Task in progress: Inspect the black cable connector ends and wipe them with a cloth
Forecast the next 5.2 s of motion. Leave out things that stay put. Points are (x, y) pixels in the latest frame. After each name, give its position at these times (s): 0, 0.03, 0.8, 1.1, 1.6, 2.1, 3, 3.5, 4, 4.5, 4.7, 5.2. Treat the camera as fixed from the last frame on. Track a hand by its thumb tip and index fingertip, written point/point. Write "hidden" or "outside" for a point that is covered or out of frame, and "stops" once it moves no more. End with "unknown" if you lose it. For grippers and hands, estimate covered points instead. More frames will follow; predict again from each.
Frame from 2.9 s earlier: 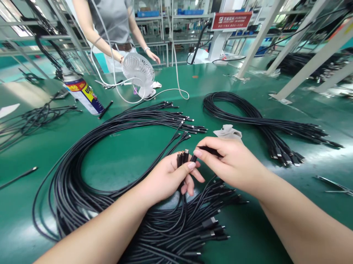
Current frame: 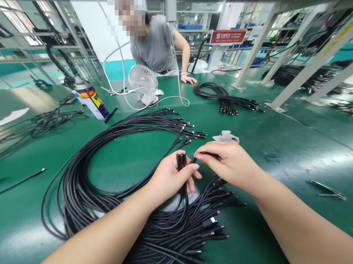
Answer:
thin black hand tool: (210, 155) (210, 155) (209, 156) (214, 151) (218, 143) (213, 149) (217, 148) (212, 153) (214, 153) (218, 152) (211, 152) (213, 153)
left hand: (202, 165)/(190, 164) (202, 165)/(190, 164) (201, 165)/(190, 163) (199, 164)/(188, 163) (201, 164)/(189, 163) (199, 158)/(191, 159) (206, 166)/(199, 166) (209, 172)/(205, 161) (200, 165)/(198, 158) (197, 158)/(199, 162) (197, 159)/(198, 161) (202, 162)/(200, 168)
right hand: (199, 155)/(195, 160) (200, 155)/(195, 160) (200, 155)/(195, 159) (203, 152)/(202, 156) (206, 142)/(202, 141) (199, 149)/(206, 158) (205, 148)/(215, 157) (197, 150)/(199, 158) (198, 151)/(196, 157) (201, 146)/(200, 151) (197, 149)/(197, 155) (196, 150)/(196, 157)

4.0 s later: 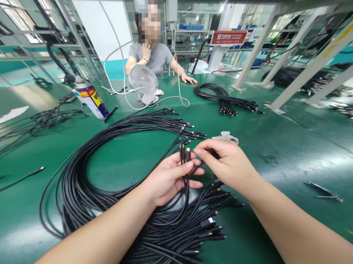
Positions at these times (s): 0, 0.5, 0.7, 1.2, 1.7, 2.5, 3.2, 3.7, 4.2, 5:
thin black hand tool: (213, 153) (217, 152) (210, 152) (212, 154) (204, 156) (225, 159) (230, 159) (231, 158) (210, 156) (220, 162)
left hand: (199, 165)/(197, 159) (196, 158)/(198, 162) (196, 159)/(197, 162) (201, 162)/(199, 168) (194, 161)/(196, 160) (197, 163)/(195, 164) (197, 164)/(196, 163) (197, 163)/(197, 162) (202, 167)/(197, 174) (200, 167)/(185, 162)
right hand: (197, 151)/(195, 157) (201, 146)/(199, 151) (196, 149)/(196, 156) (196, 150)/(195, 157) (203, 155)/(197, 159) (205, 158)/(194, 157) (209, 159)/(193, 154) (211, 158)/(194, 152) (194, 156)/(197, 169) (201, 159)/(194, 161)

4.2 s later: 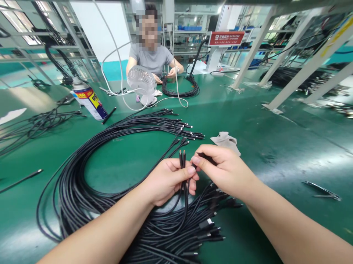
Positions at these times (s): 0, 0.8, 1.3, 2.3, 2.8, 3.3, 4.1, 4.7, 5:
thin black hand tool: (208, 158) (219, 163) (221, 163) (222, 161) (224, 161) (204, 158) (205, 155) (208, 155) (204, 158)
left hand: (200, 169)/(196, 175) (198, 168)/(184, 163) (197, 167)/(181, 164) (196, 166)/(181, 165) (196, 166)/(183, 164) (200, 167)/(186, 164) (198, 168)/(187, 165) (198, 167)/(186, 164) (203, 171)/(188, 167)
right hand: (192, 157)/(196, 170) (199, 160)/(192, 162) (196, 160)/(188, 159) (200, 160)/(188, 157) (202, 161)/(189, 155) (193, 158)/(187, 160) (198, 157)/(194, 160) (193, 153)/(193, 160) (193, 155)/(197, 165)

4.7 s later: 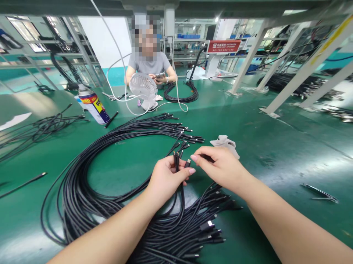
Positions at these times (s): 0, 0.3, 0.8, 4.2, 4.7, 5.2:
thin black hand tool: (207, 158) (204, 160) (214, 152) hidden hidden hidden
right hand: (193, 156)/(193, 163) (193, 158)/(197, 168) (200, 151)/(198, 151) unknown

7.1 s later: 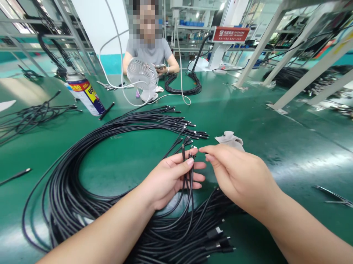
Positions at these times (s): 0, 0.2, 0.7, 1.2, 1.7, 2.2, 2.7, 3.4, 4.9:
small bunch of black cables: (188, 179) (188, 179) (195, 186) (192, 184) (191, 180) (187, 181) stops
thin black hand tool: (210, 154) (209, 153) (221, 156) (214, 159) (207, 157) (205, 158) (227, 165) (229, 165) (232, 164)
left hand: (197, 160)/(198, 153) (193, 161)/(192, 145) (207, 170)/(210, 174) (206, 168)/(205, 173) (196, 160)/(205, 163) (201, 163)/(193, 165) (205, 166)/(190, 166) stops
right hand: (213, 157)/(200, 153) (214, 154)/(202, 151) (209, 152)/(200, 146) (195, 159)/(201, 166) (207, 158)/(197, 158) (208, 160)/(195, 158) (206, 161)/(195, 158) stops

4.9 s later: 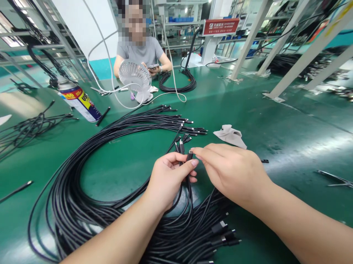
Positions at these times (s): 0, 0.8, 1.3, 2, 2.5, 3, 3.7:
small bunch of black cables: (187, 181) (187, 175) (185, 172) (189, 175) (191, 181) (191, 179) (184, 174)
thin black hand tool: (231, 158) (214, 156) (212, 155) (217, 153) (221, 152) (221, 150) (221, 148)
light grey cloth: (230, 136) (230, 136) (230, 136) (230, 136) (230, 136) (225, 134) (221, 132)
left hand: (202, 161)/(191, 162) (195, 155)/(197, 157) (189, 150)/(193, 153) (196, 155)/(203, 160) (203, 157)/(203, 169) (203, 157)/(203, 169) (190, 155)/(196, 167)
right hand: (204, 156)/(194, 153) (201, 152)/(193, 147) (197, 159)/(202, 161) (201, 150)/(194, 151) (204, 147)/(205, 158) (212, 136)/(206, 136) (220, 134)/(219, 132)

